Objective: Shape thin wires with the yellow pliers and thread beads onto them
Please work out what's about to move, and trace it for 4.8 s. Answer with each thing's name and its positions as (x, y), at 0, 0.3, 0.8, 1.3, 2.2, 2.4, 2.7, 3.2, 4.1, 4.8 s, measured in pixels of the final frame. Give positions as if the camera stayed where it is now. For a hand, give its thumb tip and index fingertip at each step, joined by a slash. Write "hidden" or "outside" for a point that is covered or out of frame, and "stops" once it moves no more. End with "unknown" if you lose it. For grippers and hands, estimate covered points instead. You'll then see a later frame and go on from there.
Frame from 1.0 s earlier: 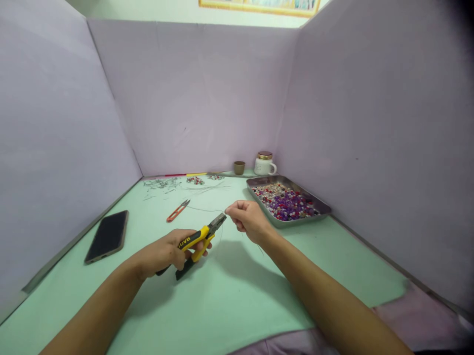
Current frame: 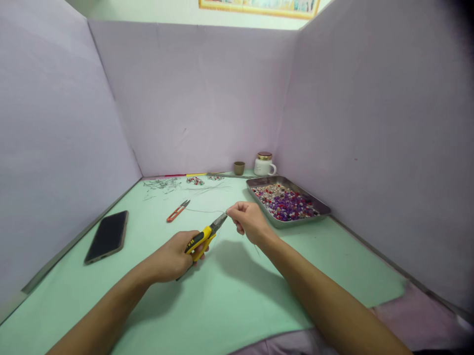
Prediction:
yellow and black pliers: (202, 241) (203, 241) (202, 241) (201, 241) (204, 237) (203, 237) (203, 237) (203, 239) (205, 240) (167, 216)
left hand: (187, 263)/(200, 255) (190, 262)/(201, 256) (189, 263)/(197, 253) (186, 264)/(200, 256) (190, 262)/(202, 250) (189, 262)/(200, 250) (189, 261)/(200, 251) (186, 269)/(201, 250) (196, 265)/(205, 256) (174, 226)/(166, 227)

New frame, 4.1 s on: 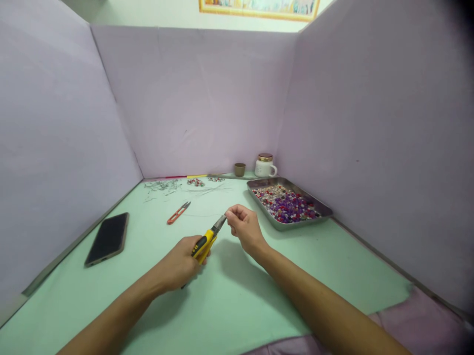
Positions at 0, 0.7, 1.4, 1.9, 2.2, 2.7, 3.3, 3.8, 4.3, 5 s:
yellow and black pliers: (205, 243) (167, 218) (156, 231) stops
thin wire: (225, 215) (222, 213) (207, 248) (204, 248) (204, 246) (190, 227) (207, 248) (210, 249) (214, 243) (208, 250)
left hand: (196, 268)/(205, 259) (174, 228)/(166, 229) (212, 236)/(207, 242) (208, 241)/(201, 246) (204, 240)/(200, 246) (185, 223)/(182, 229) (211, 237)/(206, 246) (211, 234)/(207, 247) (210, 248)/(209, 254) (210, 236)/(214, 238)
right hand: (226, 214)/(228, 219) (224, 213)/(228, 219) (204, 240)/(208, 246) (208, 239)/(207, 244) (207, 241)/(205, 244) (214, 242)/(215, 250) (206, 239)/(203, 241) (208, 238)/(208, 239) (218, 224)/(222, 226) (210, 235)/(207, 239)

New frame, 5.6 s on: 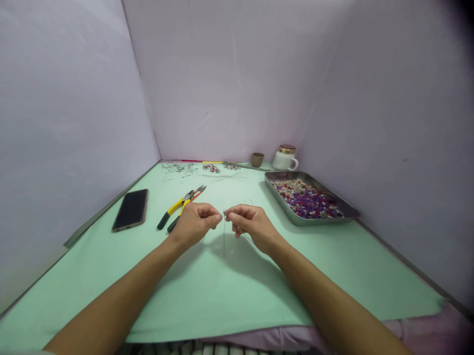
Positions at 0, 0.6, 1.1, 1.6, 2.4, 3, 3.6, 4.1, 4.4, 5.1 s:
thin wire: (224, 221) (225, 224) (224, 225) (214, 211) (215, 217) (216, 212) (215, 220) (211, 220) (204, 209) (219, 220)
left hand: (221, 217)/(218, 225) (224, 221)/(224, 225) (224, 221)/(221, 226) (212, 207)/(209, 211) (218, 213)/(216, 220) (212, 217)/(204, 223) (215, 217)/(216, 214) (209, 220)/(208, 223) (203, 208)/(196, 213) (220, 217)/(210, 224)
right hand: (230, 215)/(226, 216) (228, 221)/(226, 221) (228, 223)/(226, 224) (233, 226)/(234, 226) (217, 210)/(214, 217) (227, 204)/(229, 209) (214, 222)/(214, 216) (224, 222)/(224, 215) (265, 195)/(267, 192) (302, 195)/(302, 197)

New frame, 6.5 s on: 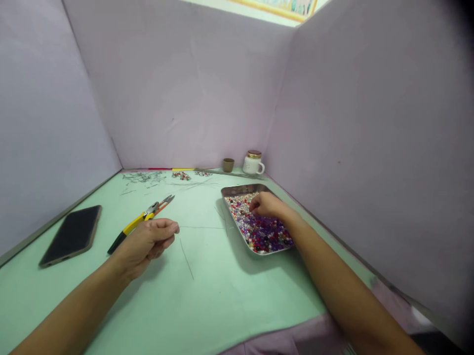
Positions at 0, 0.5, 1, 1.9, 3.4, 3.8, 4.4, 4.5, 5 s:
thin wire: (179, 230) (179, 230) (176, 233) (161, 218) (162, 218) (161, 218) (160, 222) stops
left hand: (180, 225)/(172, 236) (180, 227)/(170, 237) (179, 228)/(172, 236) (151, 206)/(150, 215) (161, 210)/(158, 221) (160, 210)/(158, 222) (152, 209)/(151, 219) (154, 211)/(153, 221) (155, 212)/(155, 223)
right hand: (256, 214)/(251, 213) (263, 225)/(257, 223) (257, 204)/(257, 203) (191, 237)/(191, 233) (253, 209)/(249, 209) (247, 196)/(246, 196) (182, 254)/(181, 246) (181, 255)/(181, 246) (183, 248)/(181, 246)

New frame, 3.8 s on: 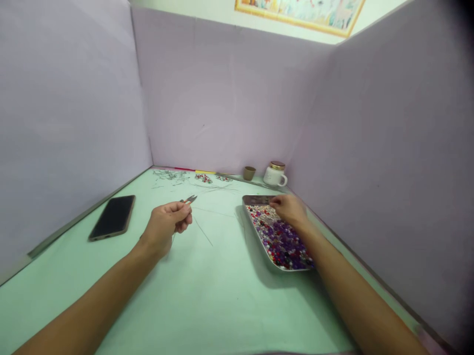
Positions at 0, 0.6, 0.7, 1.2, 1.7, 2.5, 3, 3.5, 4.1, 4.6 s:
thin wire: (193, 214) (192, 218) (192, 219) (193, 220) (193, 220) (196, 222) (199, 225) (204, 234) (201, 222) (208, 233)
white pearl bead: hidden (208, 250) (208, 249) (208, 246) (207, 246) (210, 241) (209, 236) (202, 233) (197, 224) (206, 232)
left hand: (193, 207)/(190, 217) (187, 205)/(185, 214) (188, 206)/(186, 215) (190, 208)/(189, 217) (190, 208)/(189, 217) (192, 211)/(191, 216) (194, 220)/(190, 222) (201, 231)/(199, 232) (196, 222)/(193, 224) (206, 230)/(204, 234)
right hand: (270, 206)/(269, 207) (207, 251)/(206, 243) (207, 252)/(206, 244) (209, 246)/(205, 244) (210, 245)/(205, 246) (212, 241)/(206, 244) (212, 243)/(206, 245) (210, 246)/(209, 251) (244, 226)/(239, 225) (213, 251)/(213, 252)

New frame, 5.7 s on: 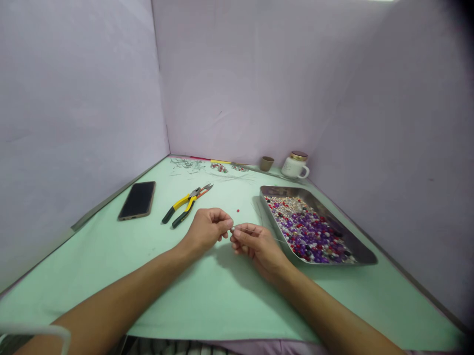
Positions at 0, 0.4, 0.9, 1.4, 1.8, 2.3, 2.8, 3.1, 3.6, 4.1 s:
thin wire: (232, 230) (236, 228) (236, 225) (235, 223) (228, 230) (223, 230) (218, 222) (218, 221) (222, 224) (222, 224)
white pearl bead: (231, 231) hidden hidden hidden (227, 230) (224, 226) (218, 218) (218, 218) (223, 221) (222, 221)
left hand: (234, 224)/(232, 228) (237, 223)/(236, 229) (239, 224)/(236, 227) (234, 221)/(233, 224) (227, 220)/(226, 222) (224, 218)/(223, 221) (216, 213)/(216, 215) (218, 213)/(216, 216) (222, 217)/(221, 221) (221, 217)/(222, 221)
right hand: (234, 231)/(234, 234) (238, 228)/(240, 233) (237, 226)/(239, 236) (232, 227)/(228, 234) (245, 224)/(239, 219) (233, 240)/(229, 245) (241, 202)/(239, 202) (285, 191)/(281, 191) (291, 211)/(287, 212) (287, 209)/(283, 211)

